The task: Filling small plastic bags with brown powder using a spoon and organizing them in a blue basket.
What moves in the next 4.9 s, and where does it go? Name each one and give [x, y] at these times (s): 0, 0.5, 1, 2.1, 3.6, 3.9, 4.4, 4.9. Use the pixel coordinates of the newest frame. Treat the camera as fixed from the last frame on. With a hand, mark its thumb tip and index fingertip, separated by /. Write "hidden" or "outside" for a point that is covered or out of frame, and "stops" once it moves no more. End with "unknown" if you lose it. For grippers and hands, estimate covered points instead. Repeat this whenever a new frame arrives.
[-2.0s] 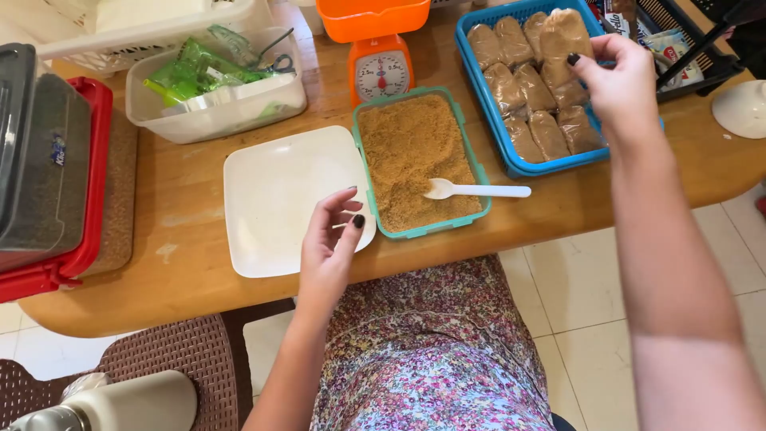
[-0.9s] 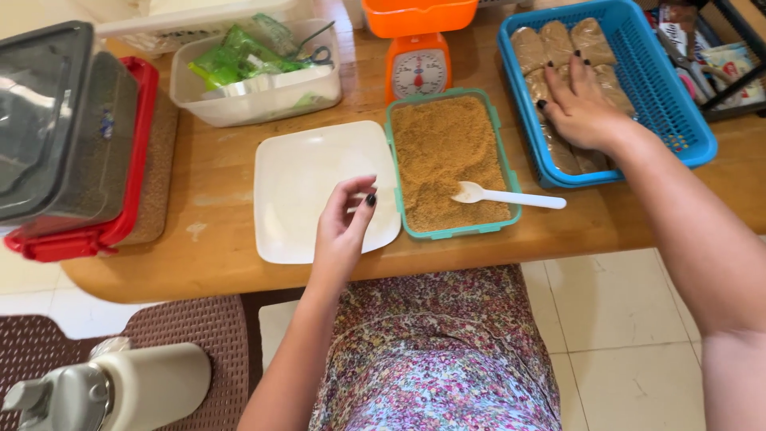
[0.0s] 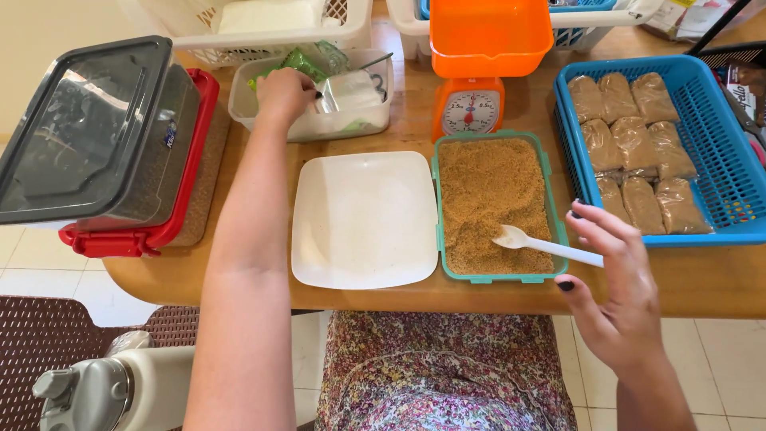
small clear plastic bag: [345, 92] [331, 97] [319, 77] [443, 285] [449, 251] [453, 246] stops
left hand: [308, 92]/[315, 100] [308, 87]/[314, 88] [308, 56]/[314, 52] [405, 267]/[405, 270] [462, 254]/[451, 247] [439, 243]/[441, 241] [446, 246]/[442, 243] [439, 245]/[438, 242]
right hand: [567, 276]/[572, 220] [523, 275]/[524, 224] [458, 242]/[455, 204] [498, 247]/[484, 262] [465, 234]/[461, 234] [462, 241]/[460, 238] [459, 247]/[457, 242] [465, 247]/[461, 243]

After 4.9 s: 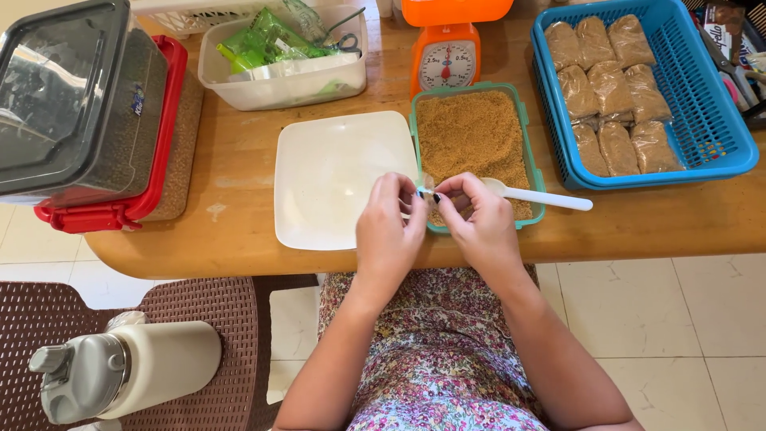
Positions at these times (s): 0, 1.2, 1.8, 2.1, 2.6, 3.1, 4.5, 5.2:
small clear plastic bag: [426, 194] [441, 193] [438, 187] [441, 184] [443, 183] [444, 187] [450, 184] [424, 174]
white plastic spoon: [536, 196] [536, 196] [530, 196] [521, 187] [523, 200] [535, 202] [518, 191] [493, 178]
left hand: [414, 197]/[413, 195] [437, 191]/[441, 186] [434, 184]/[438, 178] [433, 182]/[438, 177] [436, 182]/[439, 176] [443, 183]/[447, 176] [450, 179]/[454, 173] [424, 167]/[427, 162]
right hand: [440, 199]/[436, 195] [457, 195]/[449, 190] [566, 204]/[570, 188] [540, 191]/[529, 183] [548, 204]/[532, 199] [577, 204]/[564, 196] [553, 192]/[539, 186] [519, 188]/[502, 181]

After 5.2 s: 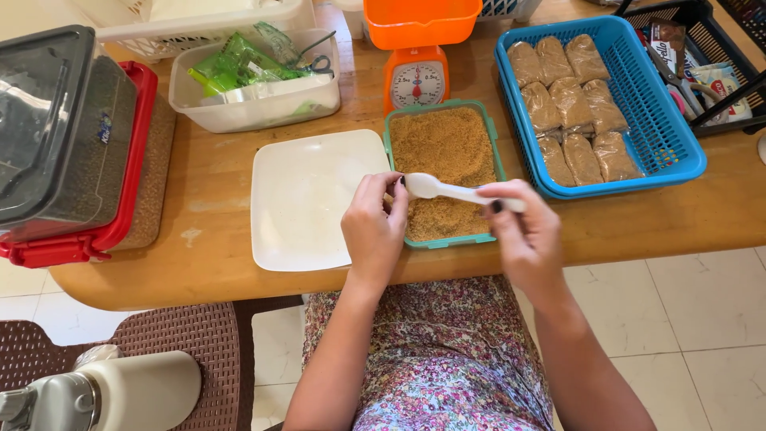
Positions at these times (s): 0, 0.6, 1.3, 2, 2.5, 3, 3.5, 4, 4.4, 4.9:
small clear plastic bag: [400, 192] [417, 199] [418, 202] [419, 204] [411, 197] [414, 200] [415, 202] [415, 203] [413, 202] [402, 199]
white plastic spoon: [464, 194] [475, 223] [505, 216] [469, 202] [507, 195] [510, 220] [521, 216] [513, 211] [485, 204] [418, 205]
left hand: [399, 185]/[402, 180] [416, 193]/[418, 188] [416, 196]/[421, 191] [419, 198]/[424, 192] [404, 189]/[409, 184] [411, 194]/[415, 188] [412, 196]/[417, 191] [412, 196]/[417, 190] [411, 196]/[416, 190] [399, 191]/[403, 184]
right hand: [490, 203]/[474, 196] [497, 227]/[479, 219] [548, 213]/[535, 207] [494, 200]/[477, 193] [543, 200]/[520, 197] [536, 223]/[515, 222] [563, 212]/[547, 208] [560, 208]/[545, 202] [528, 204]/[512, 199] [435, 217]/[416, 209]

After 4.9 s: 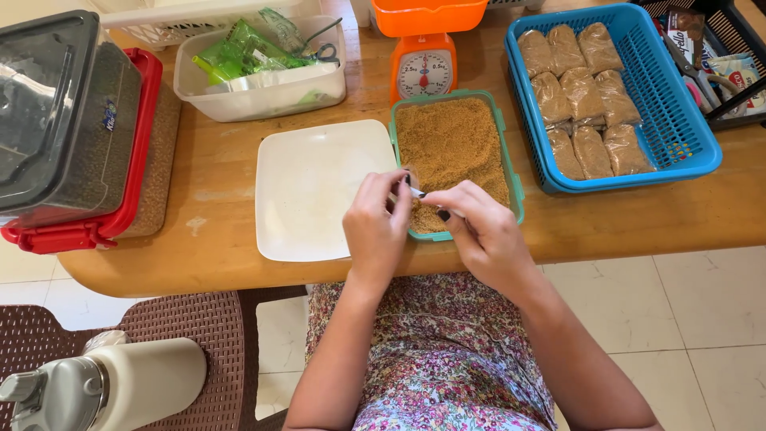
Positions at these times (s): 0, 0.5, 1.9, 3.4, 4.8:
white plastic spoon: [424, 196] [512, 209] [523, 208] [527, 190] [531, 211]
right hand: [440, 209]/[422, 200] [543, 210]/[525, 206] [573, 209]/[555, 202] [554, 202]/[533, 196] [581, 208]/[563, 204]

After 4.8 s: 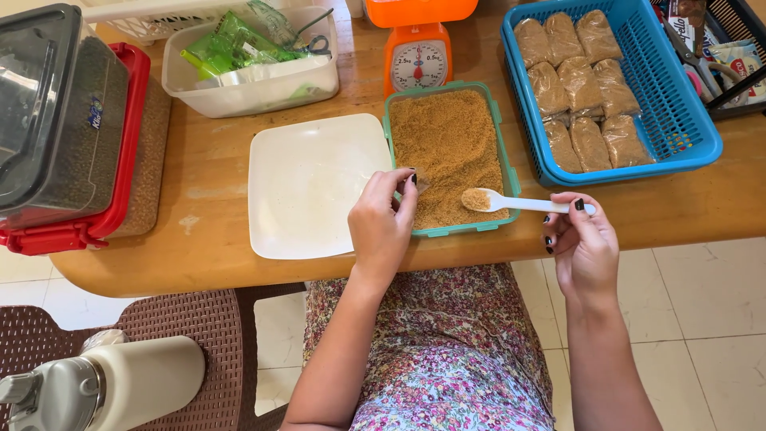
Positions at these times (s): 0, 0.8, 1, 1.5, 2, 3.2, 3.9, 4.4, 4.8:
small clear plastic bag: [415, 187] [411, 188] [398, 185] [410, 186] [412, 187] [409, 189] [395, 180] [411, 183] [413, 184]
white plastic spoon: [528, 205] [460, 186] [418, 195] [516, 197] [479, 215] [486, 193] [423, 188] [524, 208] [501, 208]
left hand: [408, 180]/[413, 175] [409, 180]/[414, 174] [394, 177]/[399, 170] [404, 179]/[408, 173] [404, 180]/[409, 174] [406, 182]/[410, 175] [392, 174]/[395, 167] [404, 181]/[409, 174] [405, 180]/[410, 174]
right hand: [578, 201]/[560, 197] [486, 186]/[469, 180] [437, 208]/[415, 201] [548, 203]/[529, 196] [508, 212]/[488, 206] [538, 196]/[519, 187] [447, 206]/[421, 198] [554, 198]/[536, 203] [538, 201]/[516, 199]

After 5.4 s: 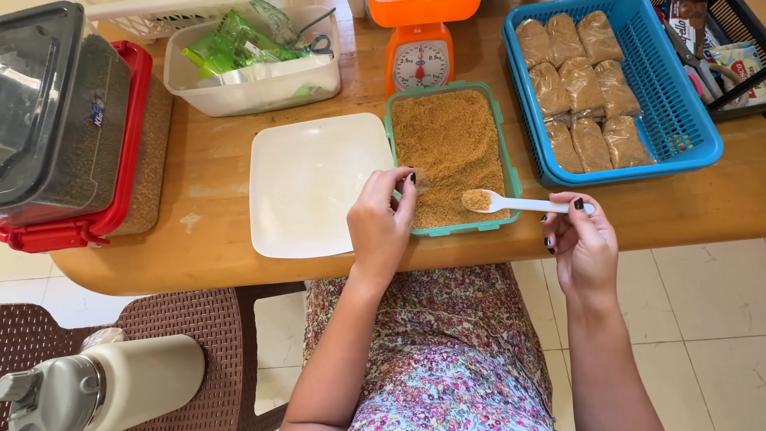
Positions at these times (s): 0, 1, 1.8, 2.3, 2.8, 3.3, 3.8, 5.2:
white plastic spoon: [528, 205] [446, 189] [522, 202] [507, 209] [530, 206] [489, 192] [450, 191] [527, 205]
right hand: [578, 200]/[560, 196] [468, 191]/[451, 182] [548, 213]/[527, 209] [546, 202]/[524, 200] [581, 202]/[560, 199] [540, 196]/[522, 187] [474, 192]/[456, 184] [578, 198]/[556, 196]

